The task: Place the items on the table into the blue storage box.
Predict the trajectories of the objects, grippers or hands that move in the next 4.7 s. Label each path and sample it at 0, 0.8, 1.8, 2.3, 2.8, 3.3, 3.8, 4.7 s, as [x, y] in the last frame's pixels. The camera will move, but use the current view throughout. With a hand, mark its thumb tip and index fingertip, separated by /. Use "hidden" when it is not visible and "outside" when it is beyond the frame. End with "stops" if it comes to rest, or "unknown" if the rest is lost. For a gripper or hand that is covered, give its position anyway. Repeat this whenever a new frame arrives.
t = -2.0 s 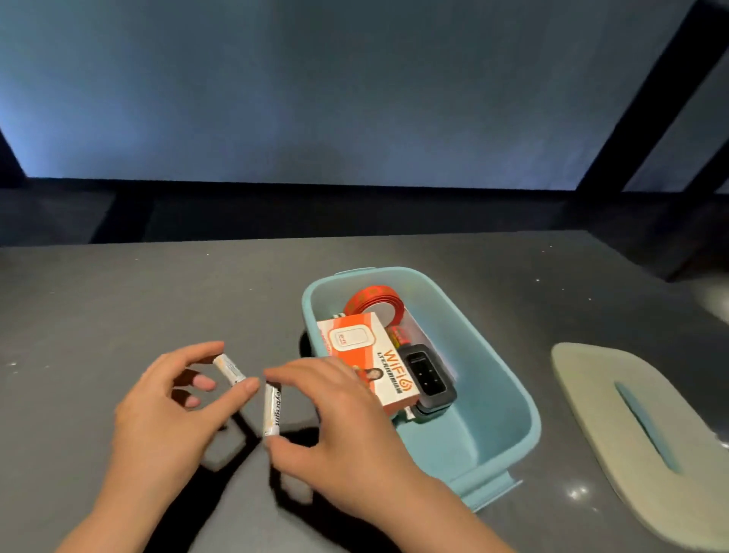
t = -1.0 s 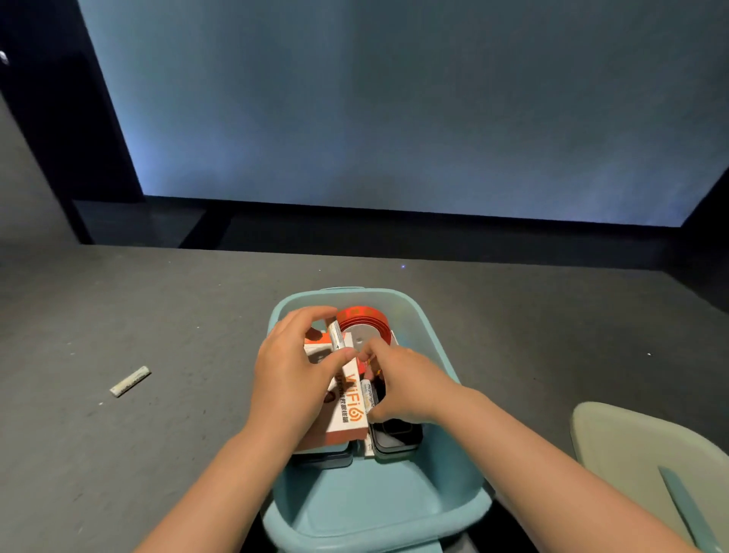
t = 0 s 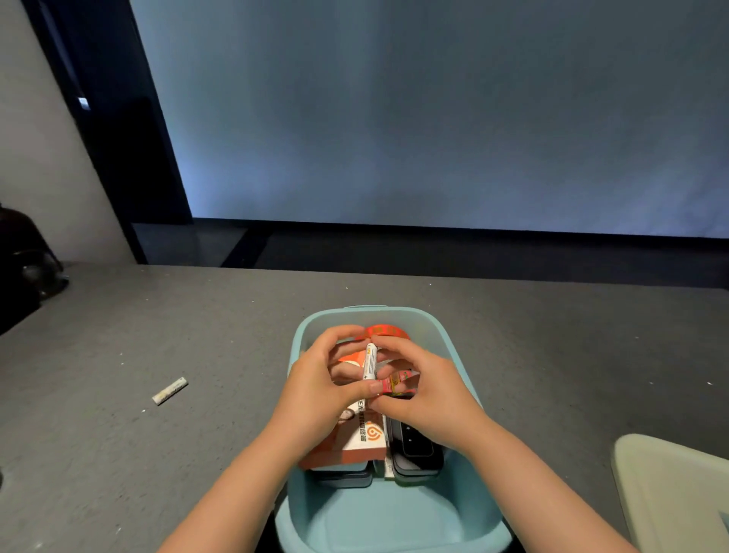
white AA battery: [370, 361] [388, 399] hidden hidden hidden hidden hidden hidden
white AA battery: [170, 391] [170, 391] [170, 391] [166, 391] [356, 353] [387, 386] hidden hidden
left hand: [380, 390]/[368, 335] [330, 356]/[335, 337] [64, 463]/[68, 430] [75, 460]/[84, 426] [198, 467]/[206, 430] [227, 473]/[230, 437] [28, 515]/[30, 483] outside
right hand: [370, 396]/[367, 339] [389, 421]/[385, 384] [169, 404]/[169, 379] [148, 402]/[180, 375] [343, 379]/[359, 338] [380, 404]/[386, 372] [308, 324]/[288, 301] outside

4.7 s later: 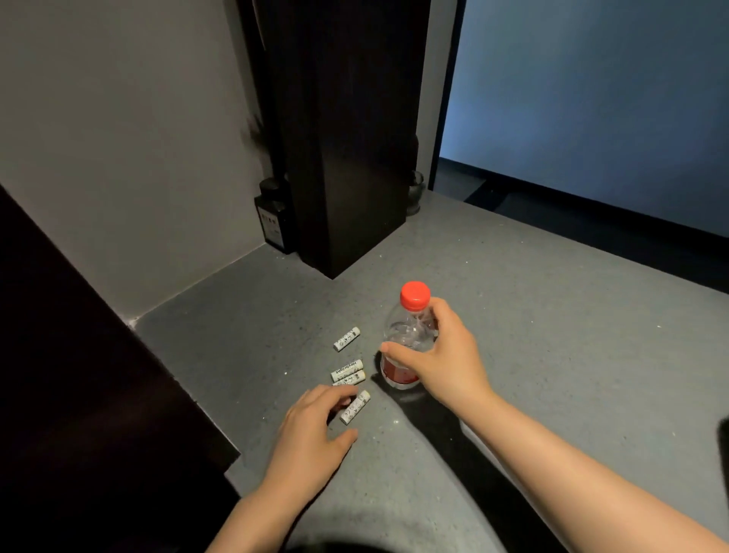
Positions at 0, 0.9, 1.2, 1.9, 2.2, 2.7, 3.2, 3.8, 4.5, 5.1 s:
white AA battery: [355, 407] [571, 400] outside outside outside outside outside outside hidden hidden
small plastic bottle with red cap: [407, 339] outside outside outside outside outside outside stops
left hand: [357, 431]/[363, 387] [568, 447]/[581, 392] outside outside outside outside outside outside outside [402, 405]/[412, 376]
right hand: [380, 347]/[407, 310] outside outside outside outside outside outside outside outside [488, 438]/[478, 421]

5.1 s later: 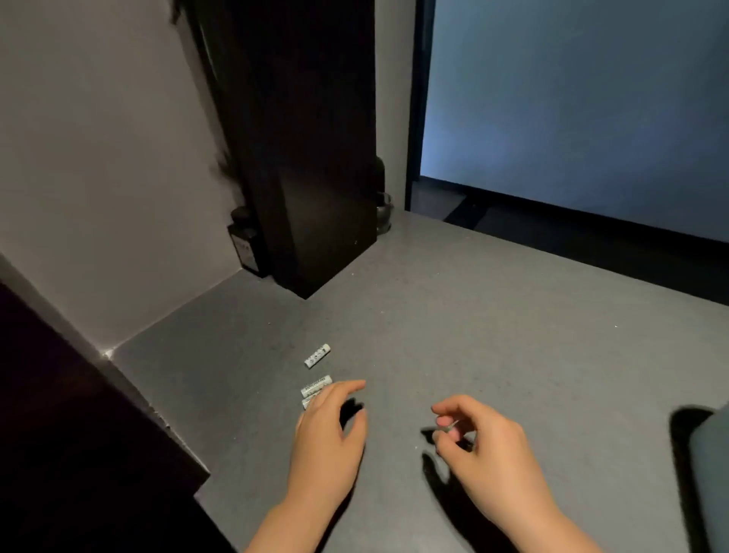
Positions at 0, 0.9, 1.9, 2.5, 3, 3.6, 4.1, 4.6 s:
white AA battery: [309, 401] [332, 386] [387, 406] outside outside outside hidden hidden
white AA battery: [316, 387] [316, 387] [329, 402] [720, 439] outside outside outside hidden
left hand: [361, 414]/[369, 385] [305, 400]/[330, 355] [327, 420]/[345, 385] [707, 471]/[728, 418] outside outside outside [576, 424]/[604, 410]
right hand: [440, 440]/[429, 423] [323, 407]/[338, 369] [369, 427]/[391, 385] outside outside outside outside outside

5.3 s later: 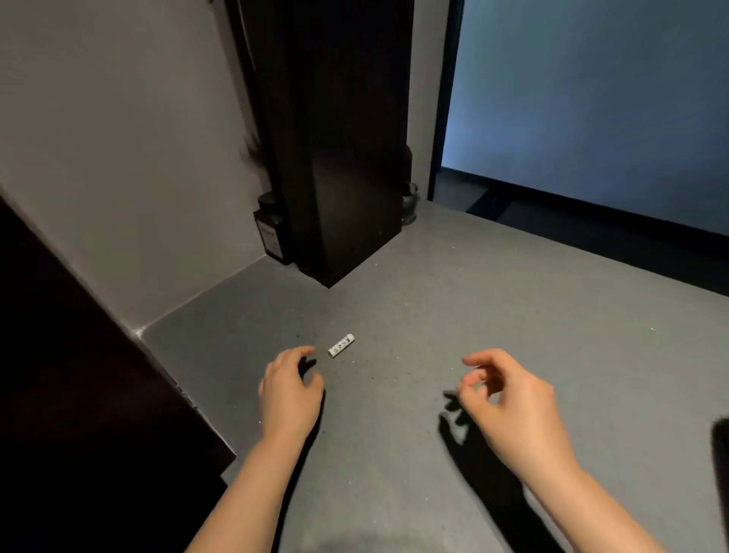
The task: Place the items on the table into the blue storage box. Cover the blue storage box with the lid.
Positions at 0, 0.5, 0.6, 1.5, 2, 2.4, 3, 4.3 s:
white AA battery: [341, 344] [342, 344] [345, 345] outside outside outside hidden hidden
left hand: [313, 377]/[313, 350] [301, 371]/[298, 347] [303, 371]/[300, 345] outside outside outside outside outside
right hand: [465, 393]/[460, 371] [326, 351]/[349, 328] [331, 350]/[349, 330] outside outside outside outside outside

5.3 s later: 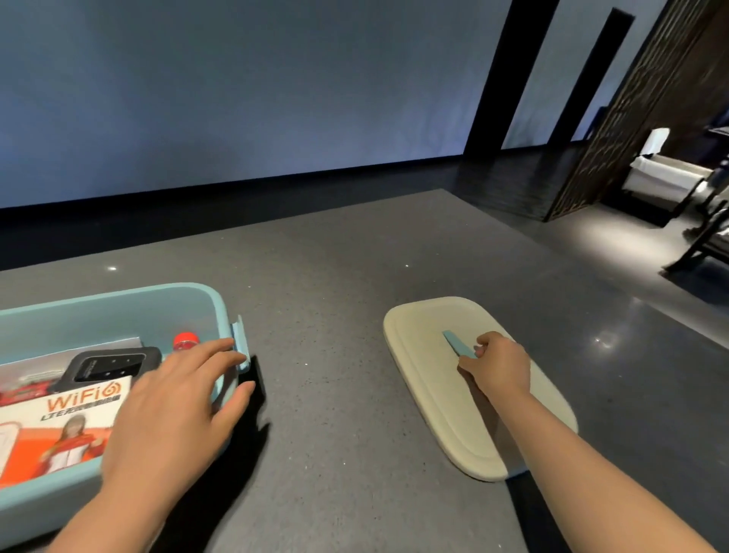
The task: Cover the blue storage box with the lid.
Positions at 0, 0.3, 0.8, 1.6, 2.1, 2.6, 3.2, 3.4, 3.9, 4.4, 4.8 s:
cream lid with blue handle: [473, 371] [401, 319] outside outside [23, 396] [43, 396] [94, 382] stops
left hand: [250, 387]/[241, 370] [203, 377]/[208, 355] outside outside [140, 372]/[150, 326] [141, 372]/[150, 326] [29, 380]/[33, 333] outside outside outside outside
right hand: [464, 361]/[479, 342] [411, 311]/[424, 277] [78, 318]/[69, 274] [82, 367]/[77, 338] [187, 357]/[215, 342] [192, 351]/[216, 323] [130, 363]/[133, 310] outside outside outside outside

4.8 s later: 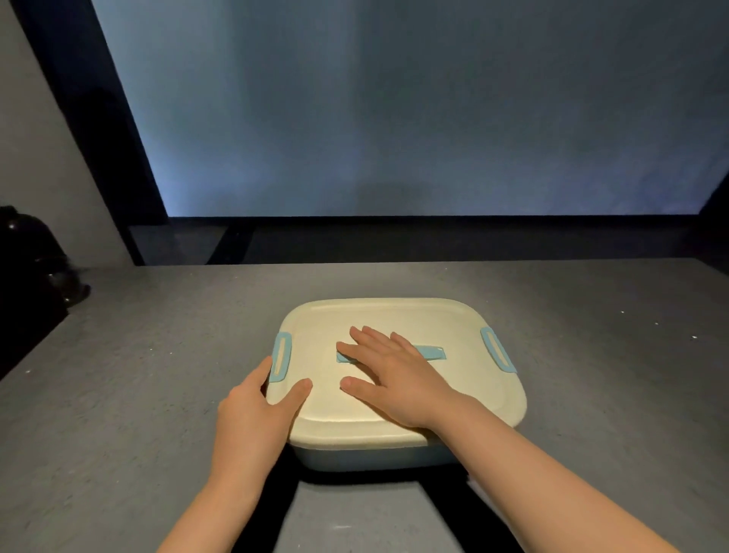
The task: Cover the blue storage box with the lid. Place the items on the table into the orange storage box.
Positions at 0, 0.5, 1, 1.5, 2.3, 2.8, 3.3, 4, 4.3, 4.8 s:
left hand: [307, 379]/[294, 354] [383, 384]/[382, 357] outside/[695, 542] unknown
right hand: [342, 377]/[336, 340] [422, 400]/[420, 355] outside unknown

